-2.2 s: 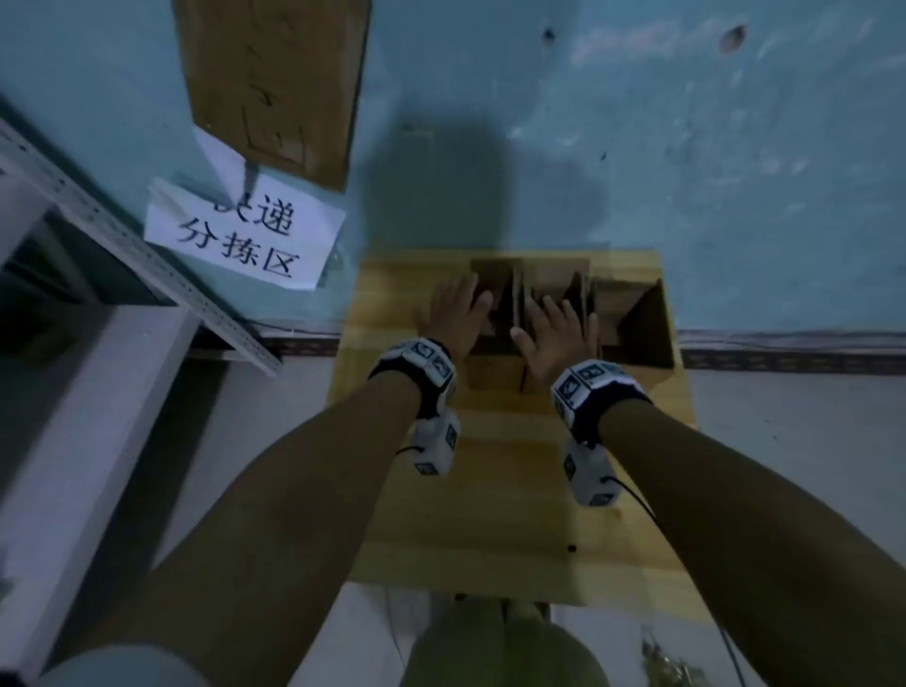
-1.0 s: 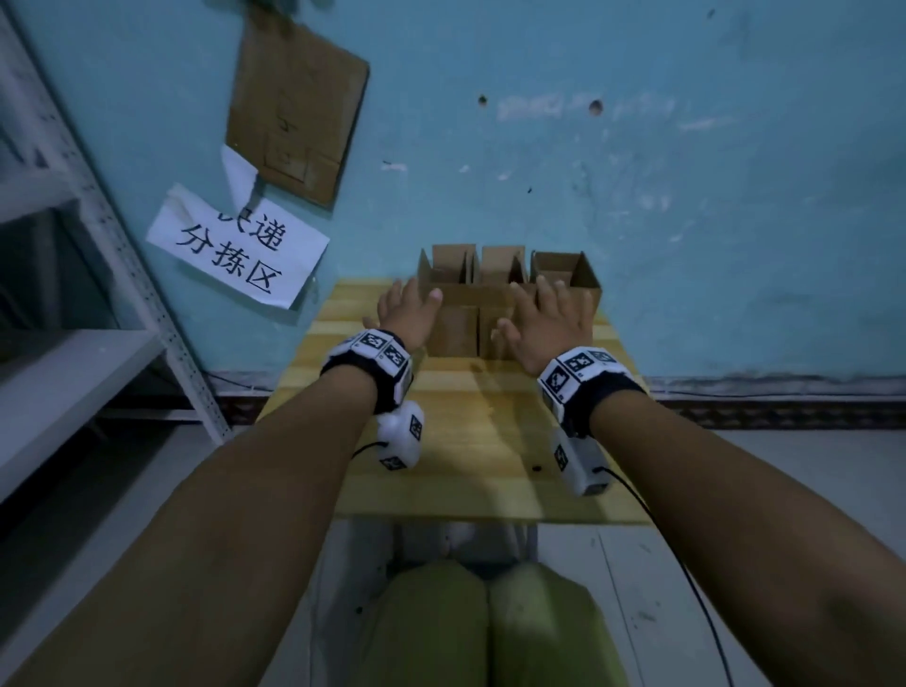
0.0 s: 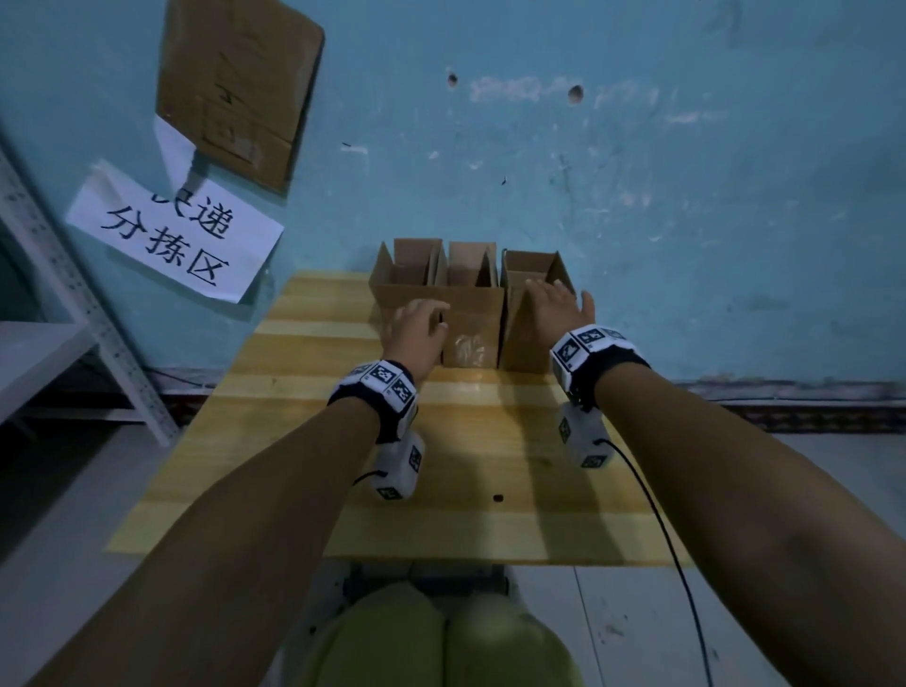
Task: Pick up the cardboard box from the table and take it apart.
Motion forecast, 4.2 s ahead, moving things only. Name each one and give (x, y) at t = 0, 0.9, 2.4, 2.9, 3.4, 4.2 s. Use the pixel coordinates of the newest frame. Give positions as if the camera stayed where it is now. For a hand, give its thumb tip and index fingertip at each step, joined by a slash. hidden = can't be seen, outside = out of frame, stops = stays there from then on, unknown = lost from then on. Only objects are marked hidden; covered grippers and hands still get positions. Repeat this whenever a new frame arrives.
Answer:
small brown cardboard box: (534, 312) (507, 380) (469, 397) stops
left hand: (440, 322)/(446, 308) (507, 422)/(488, 325) (461, 347)/(453, 360) (455, 345)/(443, 351) (467, 355)/(461, 364) (445, 328)/(440, 342)
right hand: (542, 321)/(530, 282) (571, 342)/(571, 345) (474, 348)/(468, 361) (474, 354)/(463, 343) stops

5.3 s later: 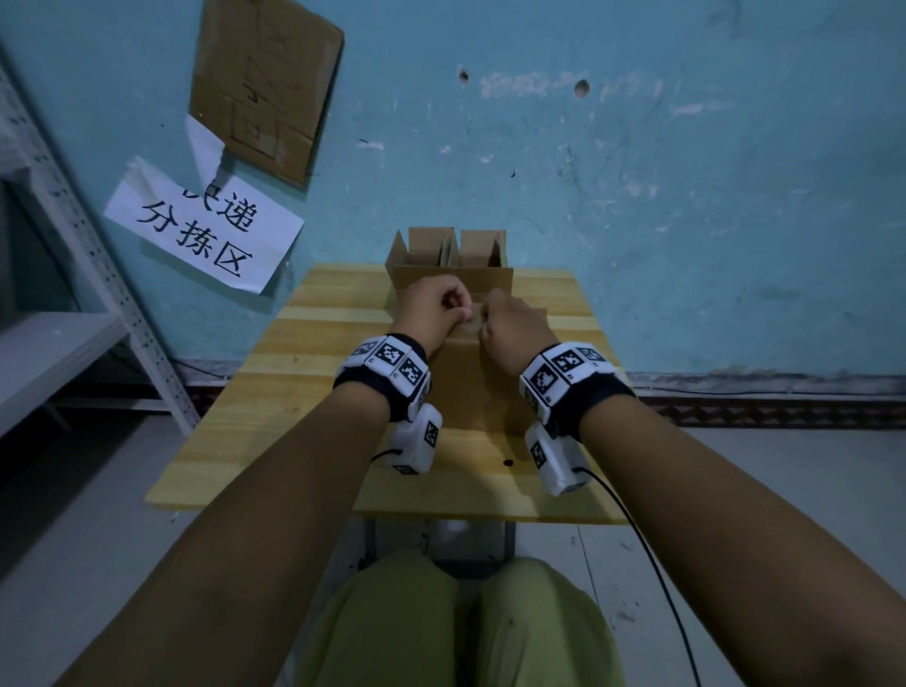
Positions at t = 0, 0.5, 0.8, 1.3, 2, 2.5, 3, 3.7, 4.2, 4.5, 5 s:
left hand: (465, 312)/(472, 314) (459, 300)/(462, 251) (458, 306)/(462, 306) (444, 306)/(453, 306) (434, 297)/(432, 303) (451, 306)/(453, 306) (449, 315)/(440, 304) (435, 303)/(435, 303) (442, 314)/(437, 320) (438, 308)/(428, 313) (433, 308)/(427, 314)
right hand: (485, 318)/(485, 317) (486, 318)/(487, 317) (485, 318)/(487, 316) (485, 318)/(485, 318) (483, 317)/(483, 315) (484, 318)/(484, 319) (483, 318)/(483, 316) (467, 311)/(474, 305) stops

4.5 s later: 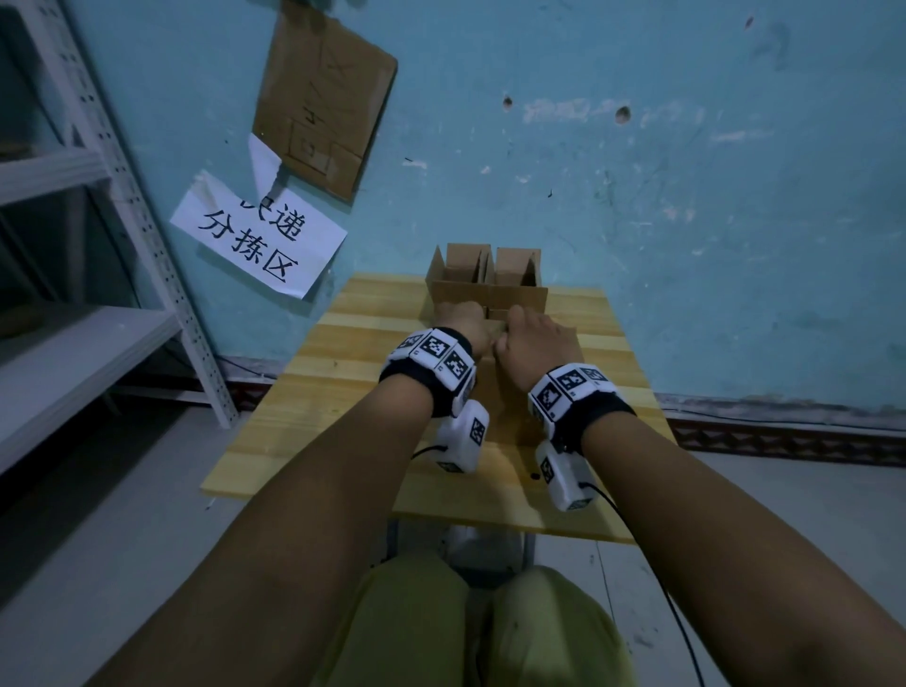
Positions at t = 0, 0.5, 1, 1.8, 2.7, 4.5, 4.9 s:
left hand: (476, 325)/(466, 329) (472, 325)/(465, 330) (472, 337)/(474, 347) (478, 326)/(463, 343) (477, 323)/(467, 329) stops

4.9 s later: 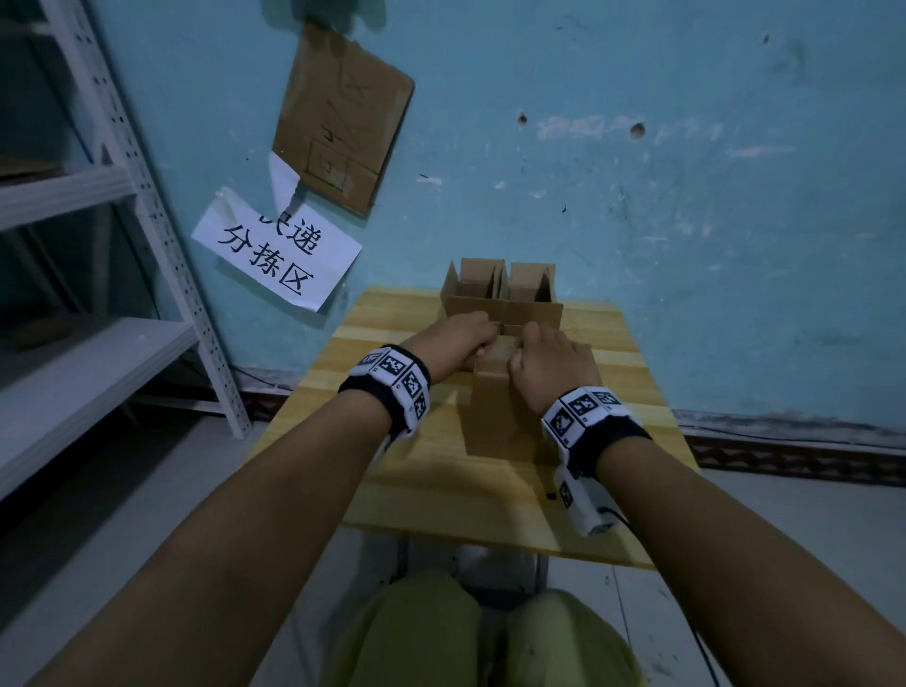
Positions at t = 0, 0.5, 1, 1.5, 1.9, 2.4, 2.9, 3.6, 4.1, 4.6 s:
left hand: (494, 342)/(487, 352) (474, 344)/(473, 355) (479, 352)/(473, 366) (464, 356)/(461, 345) (462, 364)/(464, 362) (461, 364)/(469, 365) (466, 366)/(465, 372) (461, 361)/(464, 365) (465, 359)/(468, 359) (458, 362)/(468, 360)
right hand: (518, 348)/(524, 343) (517, 348)/(523, 342) (520, 348)/(525, 345) (464, 389)/(467, 339) (463, 388)/(468, 338) (464, 384)/(468, 336) (462, 385)/(469, 336) (462, 381)/(470, 338) (464, 386)/(469, 337) (464, 389)/(469, 336)

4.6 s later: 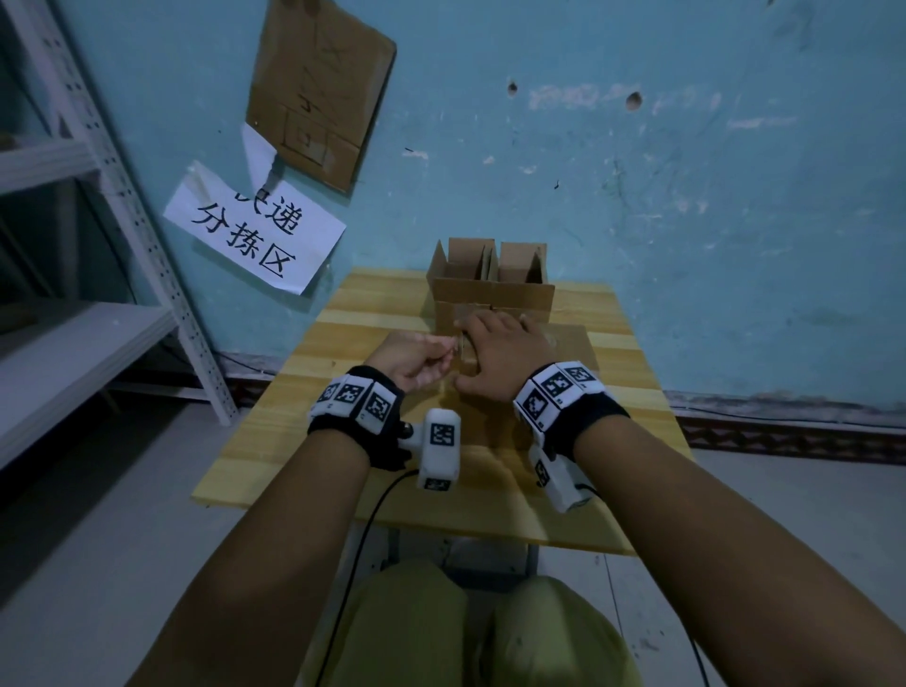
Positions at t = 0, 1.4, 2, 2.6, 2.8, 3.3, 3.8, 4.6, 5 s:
left hand: (444, 347)/(455, 345) (456, 347)/(461, 346) (446, 356)/(454, 356) (451, 357)/(458, 351) (449, 365)/(457, 357) (445, 359)/(454, 359) (454, 357)/(452, 369) (450, 362)/(447, 372) (449, 367)/(452, 366)

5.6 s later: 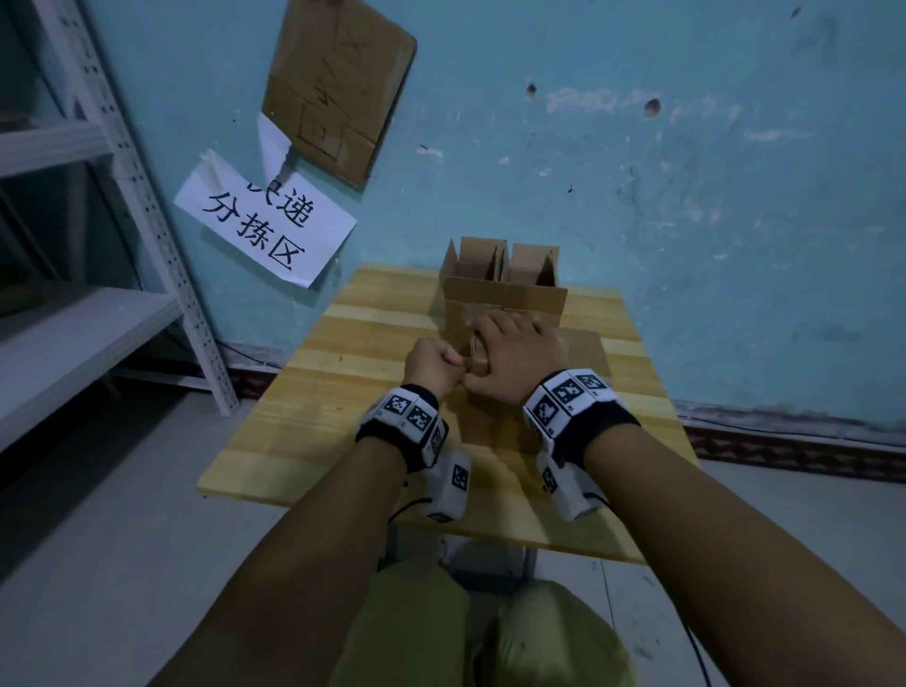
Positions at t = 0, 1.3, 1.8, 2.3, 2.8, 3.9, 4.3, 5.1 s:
left hand: (456, 366)/(463, 368) (459, 363)/(461, 383) (460, 359)/(458, 378) (460, 364)/(449, 381) (452, 374)/(468, 370) (461, 383)/(454, 388) (451, 370)/(455, 379) (459, 380)/(456, 390)

